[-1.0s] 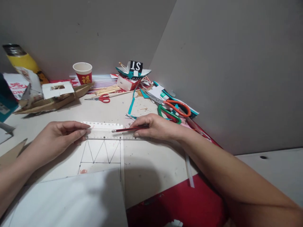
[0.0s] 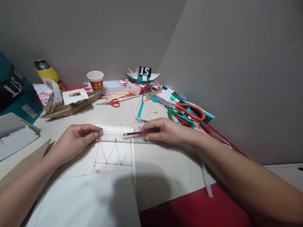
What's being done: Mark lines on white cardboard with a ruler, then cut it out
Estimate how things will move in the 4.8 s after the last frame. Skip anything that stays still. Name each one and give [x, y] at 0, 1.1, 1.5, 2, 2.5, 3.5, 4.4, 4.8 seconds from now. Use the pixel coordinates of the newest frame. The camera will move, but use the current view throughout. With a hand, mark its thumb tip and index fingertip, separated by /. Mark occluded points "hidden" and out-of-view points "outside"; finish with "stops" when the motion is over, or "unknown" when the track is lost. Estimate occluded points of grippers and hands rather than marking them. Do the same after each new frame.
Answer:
clear plastic ruler: [131, 137] [132, 121] [155, 119] [138, 131] [132, 130] [133, 136] stops
red and black pencil: [142, 132] [149, 110] [165, 115] [221, 90] [167, 100] [147, 129] stops
left hand: [103, 133]/[103, 133] [99, 126]/[100, 121] [130, 164]/[131, 158] [117, 149]/[116, 156] [107, 140]/[102, 142] [100, 133]/[102, 138] [102, 133]/[101, 139] [103, 133]/[100, 140]
right hand: [145, 139]/[138, 136] [146, 129]/[148, 126] [139, 141]/[146, 139] [175, 95]/[175, 98] [156, 114]/[155, 113] [148, 138]/[149, 139] stops

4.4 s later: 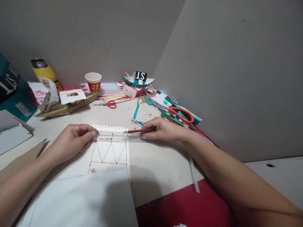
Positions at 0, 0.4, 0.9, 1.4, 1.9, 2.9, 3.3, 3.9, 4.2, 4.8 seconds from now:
clear plastic ruler: [129, 137] [129, 137] [129, 137] [129, 137] [129, 136] [125, 124] [110, 125] [119, 153] [116, 120] [104, 132]
red and black pencil: [140, 131] [140, 132] [140, 130] [139, 128] [139, 128] [144, 120] [144, 138] [160, 135] [155, 127] [147, 133]
left hand: [99, 133]/[97, 139] [99, 132]/[96, 140] [100, 133]/[97, 140] [100, 132]/[98, 139] [99, 132]/[97, 140] [101, 130]/[104, 125] [107, 147]/[114, 150] [90, 142]/[98, 130] [90, 121]/[91, 112] [118, 148]/[116, 154]
right hand: [143, 138]/[144, 139] [144, 138]/[144, 139] [143, 138]/[145, 138] [143, 137]/[143, 137] [142, 137]/[143, 138] [140, 134]/[143, 132] [134, 144]/[135, 147] [142, 178]/[135, 171] [135, 158]/[133, 156] [128, 152]/[127, 161]

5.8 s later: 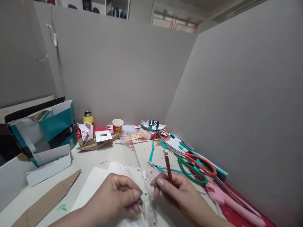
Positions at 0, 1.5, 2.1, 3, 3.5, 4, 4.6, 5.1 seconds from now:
clear plastic ruler: [137, 173] [151, 200] [147, 191] [147, 209] [142, 193] [130, 174] [129, 171] [133, 168]
red and black pencil: [169, 170] [183, 160] [188, 159] [173, 166] [171, 168] [161, 174] [175, 163] [181, 159]
left hand: [149, 192]/[143, 200] [150, 215]/[138, 226] [143, 203]/[137, 213] [148, 212]/[143, 221] [147, 193]/[138, 198] [133, 171]/[127, 178] [133, 171]/[134, 178] [130, 169]/[130, 171]
right hand: [155, 177]/[152, 191] [165, 168]/[157, 172] [168, 168]/[166, 174] [159, 174]/[156, 188] [156, 174]/[149, 179] [150, 187]/[147, 187] [160, 171]/[156, 176] [166, 167]/[160, 171]

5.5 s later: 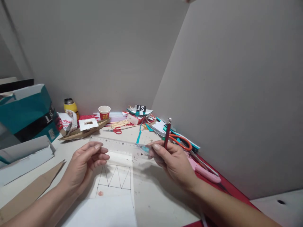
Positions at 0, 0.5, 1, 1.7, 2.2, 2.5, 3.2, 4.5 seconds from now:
clear plastic ruler: [123, 149] [137, 157] [135, 173] [113, 159] [115, 155] [113, 154] [115, 154] [119, 149]
red and black pencil: [167, 136] [189, 129] [154, 147] [144, 164] [145, 153] [147, 149] [151, 146] [149, 138]
left hand: [103, 145]/[103, 145] [124, 174]/[118, 184] [132, 183]/[128, 195] [124, 166]/[120, 171] [107, 146]/[105, 149] [106, 146]/[105, 147] [103, 145]/[104, 150] [105, 145]/[106, 145]
right hand: [153, 144]/[148, 149] [159, 134]/[155, 136] [139, 160]/[138, 168] [132, 179]/[131, 182] [136, 164]/[137, 172] [138, 160]/[140, 169] [142, 154]/[140, 161] [144, 147]/[138, 155]

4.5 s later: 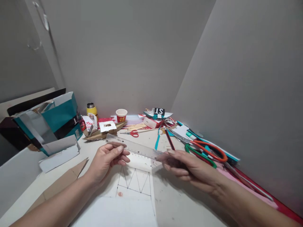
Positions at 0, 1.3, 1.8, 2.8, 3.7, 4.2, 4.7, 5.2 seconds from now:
clear plastic ruler: [139, 151] [141, 150] [141, 153] [140, 155] [148, 191] [149, 185] [156, 183] [159, 178]
red and black pencil: [170, 143] [193, 136] [196, 138] [195, 141] [188, 141] [168, 169] [169, 169] [169, 161]
left hand: [125, 147]/[125, 147] [113, 142]/[116, 153] [107, 144]/[106, 161] [106, 143]/[104, 158] [134, 157]/[134, 171] [145, 166]/[142, 175] [128, 148]/[128, 151] [128, 156]/[126, 156]
right hand: [165, 152]/[158, 160] [177, 148]/[172, 149] [182, 152]/[175, 154] [181, 157]/[172, 157] [169, 154]/[170, 161] [155, 187]/[153, 189] [162, 181]/[156, 185] [163, 174]/[160, 179]

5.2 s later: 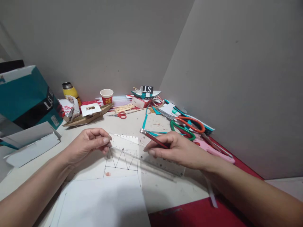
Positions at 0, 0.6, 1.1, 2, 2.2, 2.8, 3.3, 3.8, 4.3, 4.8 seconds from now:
clear plastic ruler: [144, 156] [141, 145] stops
red and black pencil: [154, 139] [141, 142] [139, 143] stops
right hand: [148, 152]/[146, 157] [146, 143]/[135, 142] [146, 144]/[138, 144] stops

